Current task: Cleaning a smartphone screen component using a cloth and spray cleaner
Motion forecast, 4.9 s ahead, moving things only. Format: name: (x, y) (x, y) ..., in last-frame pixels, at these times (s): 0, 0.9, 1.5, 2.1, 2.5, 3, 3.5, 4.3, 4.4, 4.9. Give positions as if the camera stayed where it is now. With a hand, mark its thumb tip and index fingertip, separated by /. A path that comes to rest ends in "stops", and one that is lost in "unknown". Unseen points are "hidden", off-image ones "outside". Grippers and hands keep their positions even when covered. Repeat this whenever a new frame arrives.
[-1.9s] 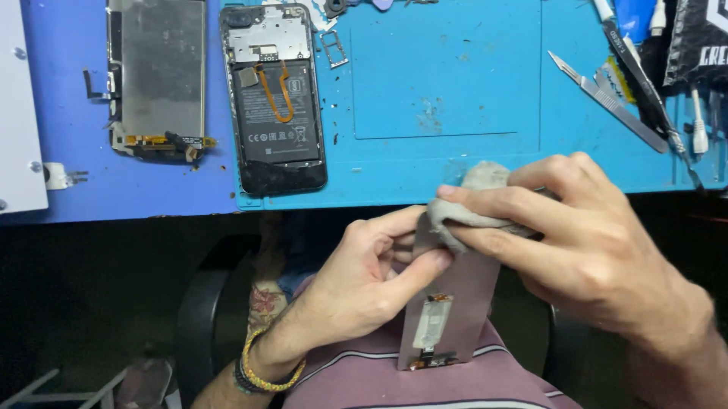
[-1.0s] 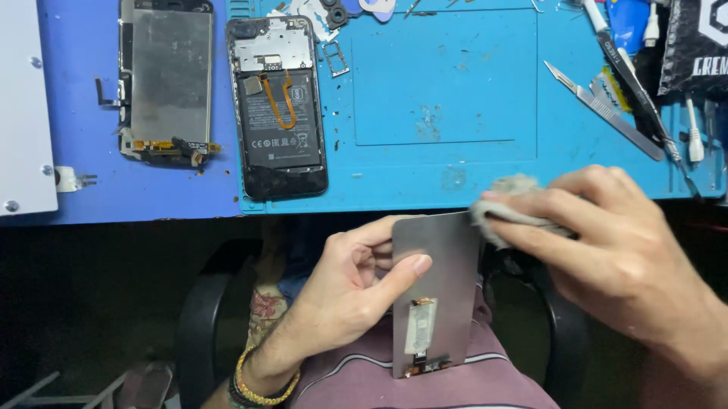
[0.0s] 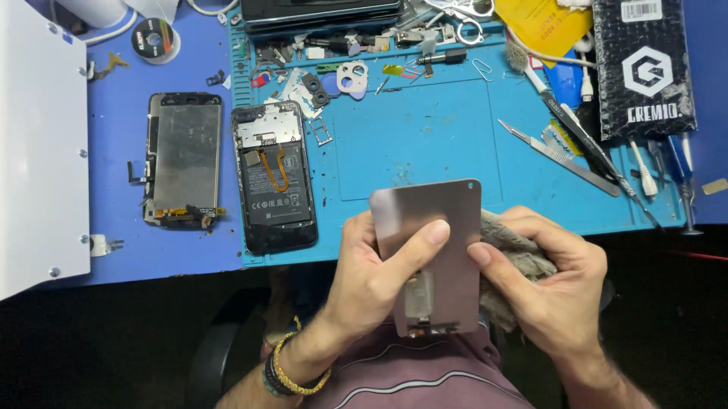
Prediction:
smartphone screen panel with silver back and taped flex cable: (432, 261) (415, 241) (424, 265) (405, 260) (406, 255) (377, 235) (363, 232) (358, 204) (351, 206) (374, 211)
gray cleaning cloth: (510, 261) (458, 212) (462, 174) (441, 186) (440, 181) (431, 235) (432, 254) (472, 257) (471, 254) (465, 222)
left hand: (441, 230)/(445, 236) (410, 183)/(394, 171) (430, 206)/(405, 202) (413, 197)/(387, 188) (415, 193)/(390, 183) (362, 166)/(340, 159) (330, 165)/(327, 169) (307, 212)/(303, 156) (335, 261)/(330, 175) (408, 207)/(340, 157)
right hand: (474, 247)/(480, 244) (464, 232)/(451, 224) (469, 192)/(451, 175) (462, 209)/(434, 188) (462, 196)/(432, 180) (443, 257)/(424, 241) (444, 274)/(419, 257) (452, 241)/(468, 240) (450, 240)/(466, 236) (443, 221)/(449, 208)

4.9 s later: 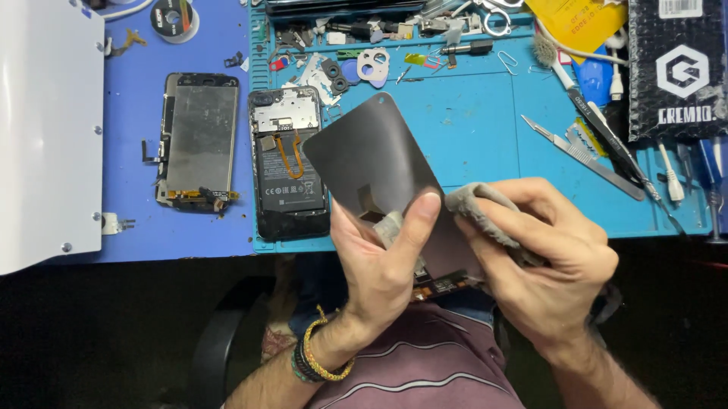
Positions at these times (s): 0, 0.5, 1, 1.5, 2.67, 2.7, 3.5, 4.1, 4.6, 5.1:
smartphone screen panel with silver back and taped flex cable: (392, 199) (374, 179) (393, 179) (414, 186) (364, 154) (373, 160) (343, 160) (335, 166) (338, 165) (360, 165)
gray cleaning cloth: (485, 216) (479, 239) (483, 230) (480, 170) (464, 205) (465, 200) (462, 218) (461, 208) (466, 208) (476, 258)
left hand: (429, 196)/(360, 142) (404, 173)/(364, 138) (418, 166)/(384, 122) (438, 177)/(410, 138) (385, 138)/(348, 102) (399, 146)/(362, 109) (326, 157)/(377, 95) (362, 161)/(363, 102) (366, 164)/(363, 102) (363, 153)/(368, 96)
right hand: (461, 214)/(469, 200) (468, 242)/(461, 227) (464, 231)/(462, 221) (459, 168)/(458, 153) (477, 226)/(454, 208) (481, 217)/(454, 198) (470, 234)/(448, 220) (465, 221)/(444, 213) (464, 218)/(447, 205) (468, 245)/(463, 227)

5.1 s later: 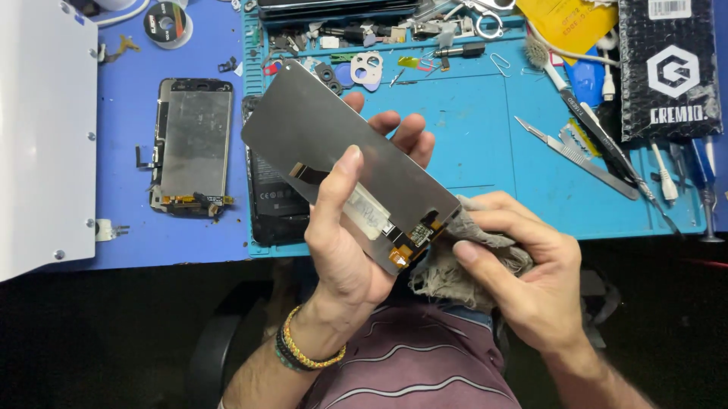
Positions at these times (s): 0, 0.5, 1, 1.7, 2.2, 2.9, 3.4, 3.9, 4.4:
smartphone screen panel with silver back and taped flex cable: (350, 168) (409, 193) (449, 274) (440, 306) (449, 320) (437, 318) (443, 328) (435, 339) (432, 336)
gray cleaning cloth: (469, 259) (533, 218) (522, 186) (465, 234) (451, 256) (468, 248) (435, 265) (430, 248) (520, 209)
left hand: (352, 156)/(358, 100) (380, 229)/(380, 131) (366, 216)/(460, 273) (417, 235)/(500, 286) (447, 278)/(494, 282) (404, 257)/(481, 289) (429, 265)/(484, 263) (418, 255)/(504, 322) (409, 255)/(508, 268)
right hand: (461, 246)/(456, 228) (526, 179)/(528, 169) (489, 200)/(494, 189) (485, 247)/(436, 241) (485, 291)/(425, 258) (529, 292)/(441, 251) (497, 322)/(417, 270) (474, 277)/(422, 252) (539, 218)/(514, 217)

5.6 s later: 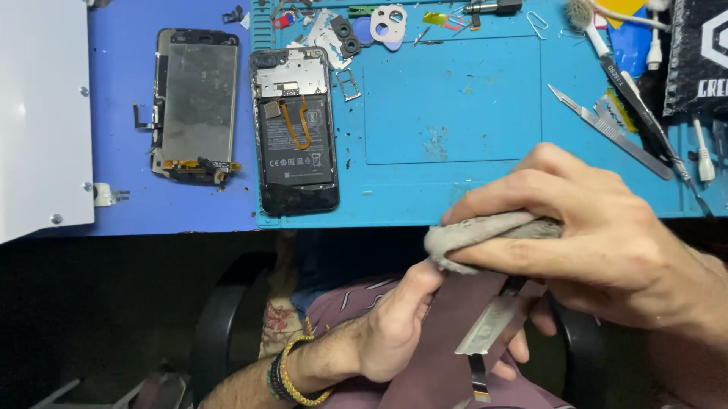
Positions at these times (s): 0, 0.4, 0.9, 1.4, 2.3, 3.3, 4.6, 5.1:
smartphone screen panel with silver back and taped flex cable: (466, 335) (473, 335) (462, 315) (457, 286) (460, 343) hidden (432, 217) (400, 185)
gray cleaning cloth: (472, 240) (502, 230) (601, 185) (562, 205) (533, 256) (518, 259) (495, 191) (490, 241)
left hand: (452, 249)/(556, 282) (454, 243)/(550, 293) (425, 226)/(550, 236) (463, 234)/(524, 251) (485, 305)/(535, 366) unknown
right hand: (538, 280)/(452, 250) (550, 255)/(483, 239) (641, 173)/(604, 185) (569, 205)/(549, 210) (536, 267)/(520, 267) (504, 260)/(501, 228) (494, 218)/(473, 190) (503, 258)/(470, 244)

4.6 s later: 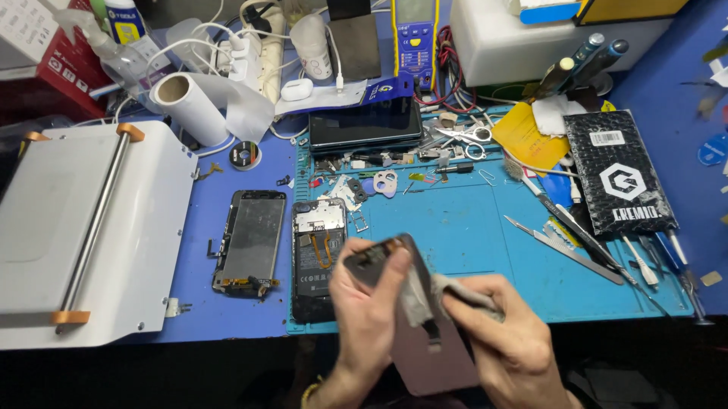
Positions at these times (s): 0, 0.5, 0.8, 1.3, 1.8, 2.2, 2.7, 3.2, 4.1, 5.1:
smartphone screen panel with silver back and taped flex cable: (415, 316) (389, 292) (401, 300) (423, 327) (420, 331) (420, 330) (402, 309) (402, 299) (418, 307) (412, 305)
gray cleaning cloth: (460, 295) (462, 335) (468, 317) (467, 288) (462, 297) (460, 295) (501, 342) (477, 318) (453, 267) (445, 266)
left hand: (410, 258)/(390, 268) (371, 234)/(360, 243) (390, 248)/(375, 253) (425, 274)/(408, 260) (429, 279)/(414, 267) (425, 272)/(411, 263) (383, 246)/(364, 231) (397, 256)/(378, 256) (425, 270)/(429, 272) (420, 271)/(418, 256)
right hand: (463, 316)/(444, 295) (474, 349)/(447, 338) (470, 336)/(458, 319) (471, 303)/(458, 291) (468, 300)/(457, 293) (466, 300)/(454, 289) (513, 340)/(498, 322) (459, 320)/(467, 306) (449, 286)/(436, 265) (452, 295)/(431, 266)

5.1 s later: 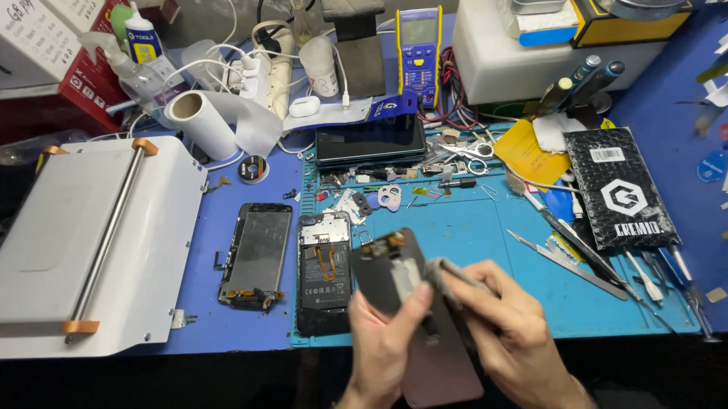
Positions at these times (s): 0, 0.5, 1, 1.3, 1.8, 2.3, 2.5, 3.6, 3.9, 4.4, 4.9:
smartphone screen panel with silver back and taped flex cable: (419, 318) (404, 308) (379, 290) (388, 292) (413, 298) (383, 276) (398, 285) (376, 277) (384, 286) (391, 296) (373, 284)
gray cleaning cloth: (450, 279) (446, 295) (448, 327) (443, 305) (449, 275) (470, 324) (459, 290) (452, 301) (452, 302) (453, 300) (455, 314)
left hand: (426, 285)/(424, 270) (410, 273)/(407, 266) (395, 260)/(392, 256) (403, 262)/(402, 255) (415, 262)/(413, 262) (396, 249)/(389, 236) (405, 258)/(399, 250) (381, 251)/(372, 245) (387, 253)/(374, 276) (387, 257)/(384, 265) (375, 251)/(370, 246)
right hand: (458, 309)/(437, 280) (455, 323)/(434, 294) (456, 332)/(431, 305) (452, 321)/(429, 291) (456, 299)/(439, 268) (476, 339)/(459, 314) (466, 310)/(449, 289) (462, 318)/(443, 295) (462, 321)/(439, 296) (460, 323)/(439, 296) (459, 327)/(439, 302)

